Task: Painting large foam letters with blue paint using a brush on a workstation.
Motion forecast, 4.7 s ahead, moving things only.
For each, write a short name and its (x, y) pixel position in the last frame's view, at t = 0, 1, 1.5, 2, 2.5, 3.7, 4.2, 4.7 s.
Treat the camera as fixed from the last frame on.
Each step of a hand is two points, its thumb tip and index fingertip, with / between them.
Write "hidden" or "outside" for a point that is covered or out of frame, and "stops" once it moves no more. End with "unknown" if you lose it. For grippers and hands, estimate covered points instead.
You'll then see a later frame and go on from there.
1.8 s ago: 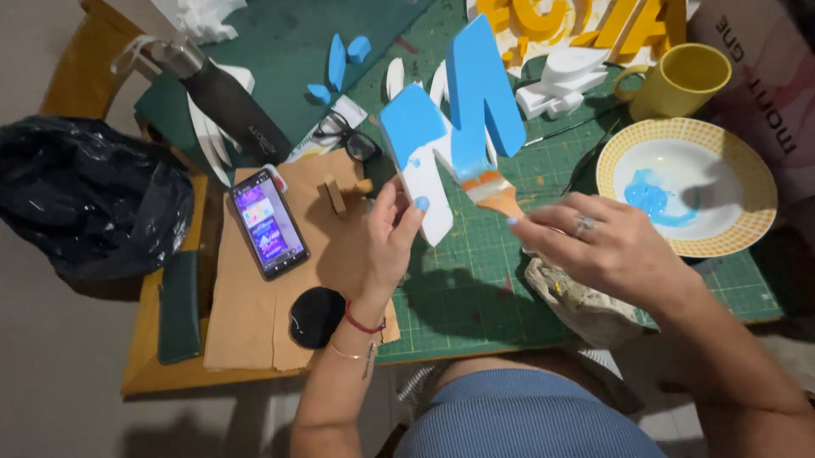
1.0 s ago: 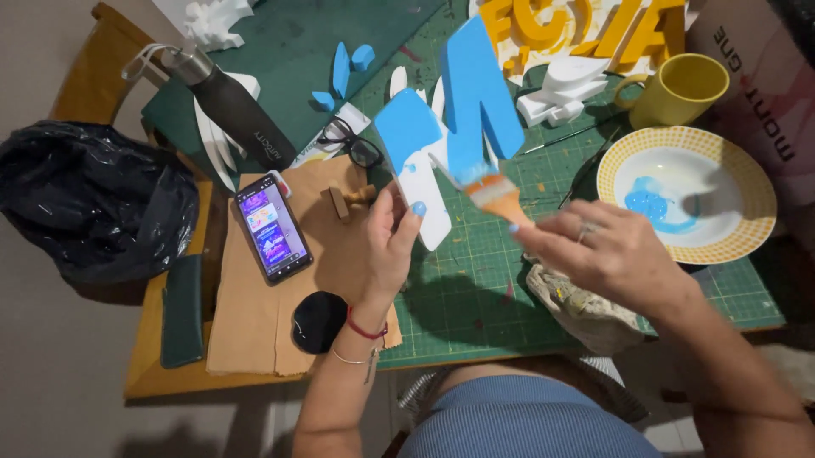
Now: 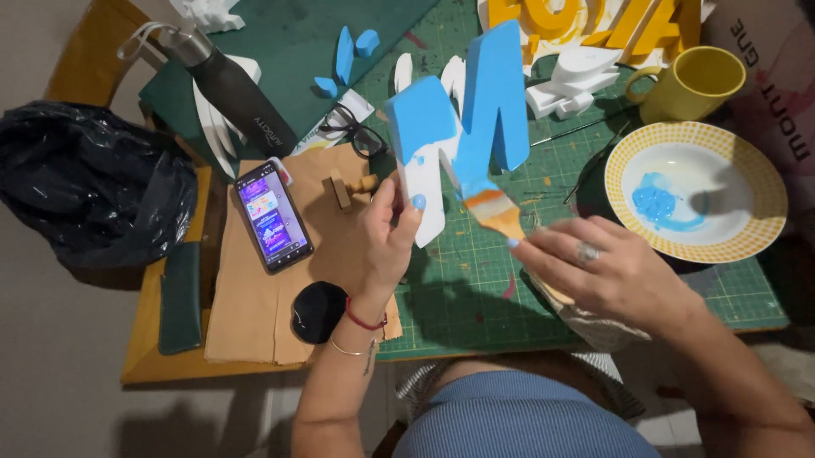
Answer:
blue and white foam letter M: (466, 134) (478, 139) (475, 135) (473, 126) (483, 119) (495, 121) (484, 118) (476, 111)
wooden-handled flat paintbrush: (512, 233) (522, 234) (519, 232) (585, 183) (525, 217) (546, 176) (565, 192) (570, 205)
left hand: (417, 198)/(404, 217) (425, 208)/(408, 219) (421, 203)/(423, 174) (426, 204)/(422, 201) (445, 204)/(435, 186) (437, 207)/(429, 178) (429, 201)/(427, 189) (430, 198)/(433, 172)
right hand: (540, 273)/(518, 247) (554, 277)/(530, 252) (544, 271)/(527, 251) (617, 203)/(652, 193) (542, 260)/(541, 237) (565, 193)/(553, 180) (592, 217)/(585, 202) (599, 220)/(586, 213)

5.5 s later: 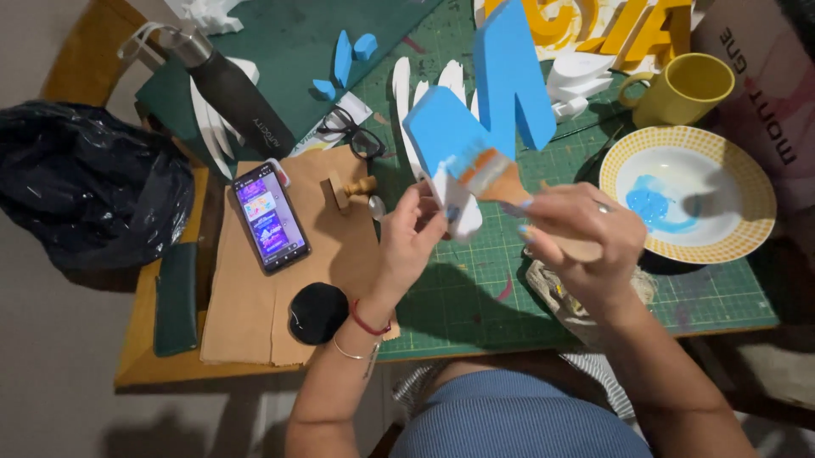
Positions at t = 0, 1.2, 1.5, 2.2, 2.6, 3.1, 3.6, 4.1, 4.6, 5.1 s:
blue and white foam letter M: (485, 125) (477, 142) (474, 141) (475, 142) (476, 144) (470, 139) (469, 141) (469, 139) (458, 135) (468, 137)
wooden-handled flat paintbrush: (517, 197) (497, 210) (504, 226) (493, 214) (499, 225) (508, 244) (511, 249) (501, 233) (535, 238) (542, 216)
left hand: (455, 210)/(448, 185) (451, 216)/(441, 196) (448, 214)/(437, 192) (453, 218)/(440, 198) (456, 217)/(443, 199) (447, 214)/(435, 196) (448, 215)/(436, 196) (448, 214)/(436, 196) (429, 196)/(425, 180) (426, 198)/(432, 184)
right hand: (523, 224)/(526, 209) (492, 234)/(492, 225) (512, 253)/(505, 248) (491, 231)/(491, 227) (502, 247)/(499, 244) (514, 263)/(505, 262) (518, 271)/(506, 266) (503, 255)/(499, 247) (544, 268)/(541, 254) (540, 240)/(547, 226)

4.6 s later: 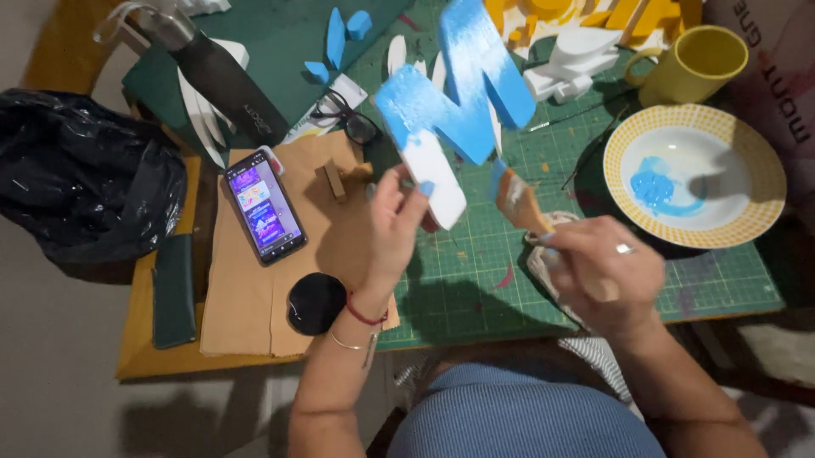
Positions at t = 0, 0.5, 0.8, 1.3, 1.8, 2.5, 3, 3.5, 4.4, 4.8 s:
blue and white foam letter M: (458, 117) (468, 119) (467, 116) (477, 121) (429, 94) (434, 101) (437, 99) (460, 111) (470, 122) (486, 131)
wooden-handled flat paintbrush: (540, 225) (547, 202) (558, 207) (563, 204) (593, 155) (553, 137) (567, 138) (577, 125) (603, 116) (592, 116)
left hand: (428, 183)/(424, 165) (425, 185)/(432, 169) (423, 183)/(432, 174) (436, 189)/(440, 174) (412, 181)/(430, 165) (416, 185)/(436, 173) (415, 189)/(431, 178) (428, 193)/(445, 184) (439, 205)/(467, 193) (453, 210)/(477, 206)
right hand: (549, 257)/(546, 242) (545, 227)/(552, 213) (563, 227)/(566, 219) (570, 226)/(571, 214) (644, 168)/(632, 149) (600, 138)/(579, 123) (617, 137)/(597, 128) (628, 118)/(612, 114) (663, 116)/(635, 111) (648, 115)/(619, 111)

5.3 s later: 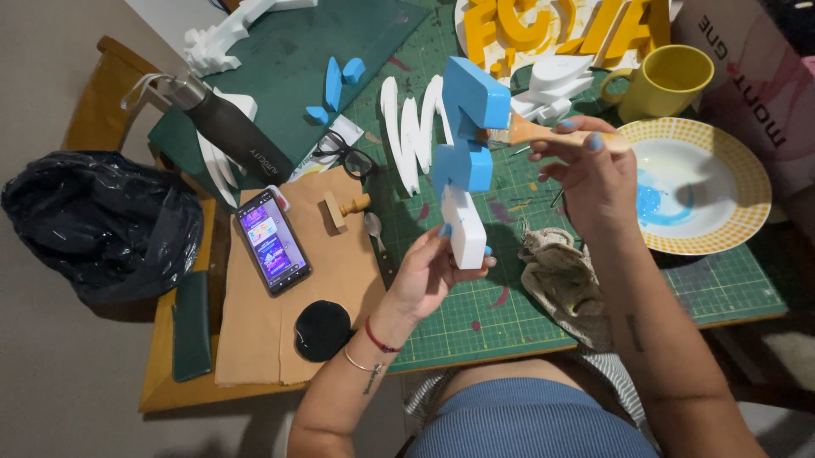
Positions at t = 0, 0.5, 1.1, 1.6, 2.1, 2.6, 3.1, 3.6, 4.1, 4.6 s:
wooden-handled flat paintbrush: (548, 135) (540, 135) (559, 139) (535, 140) (539, 138) (551, 142) (527, 144) (525, 142) (563, 139) (582, 134)
right hand: (594, 136)/(569, 129) (581, 141)/(558, 127) (613, 138)/(584, 131) (574, 149)/(551, 133) (566, 145)/(556, 131) (588, 146)/(564, 135) (553, 156)/(548, 139) (542, 155)/(543, 140) (602, 136)/(588, 131) (623, 134)/(609, 127)

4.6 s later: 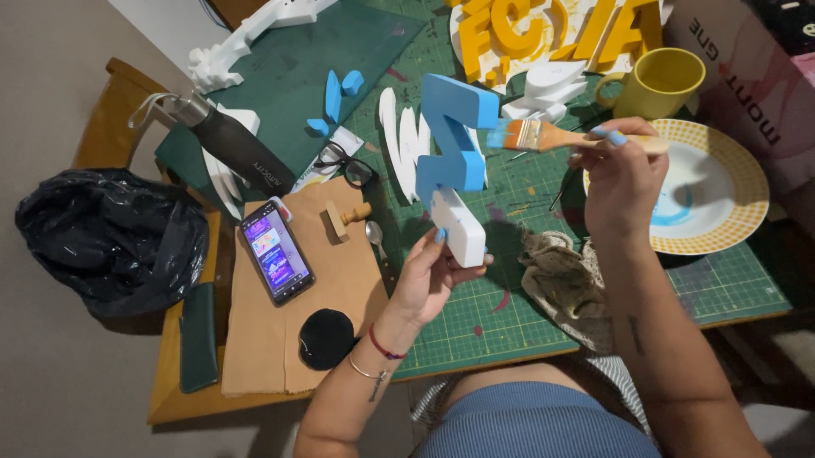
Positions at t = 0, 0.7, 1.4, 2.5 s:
wooden-handled flat paintbrush: (576, 139) (534, 153) (505, 166) (515, 168)
left hand: (438, 234)/(460, 223) (439, 234)/(460, 220) (455, 234)/(462, 218) (456, 235)/(452, 210)
right hand: (615, 137)/(602, 131) (532, 166)/(536, 150) (517, 187)/(512, 166) (529, 194)/(516, 169)

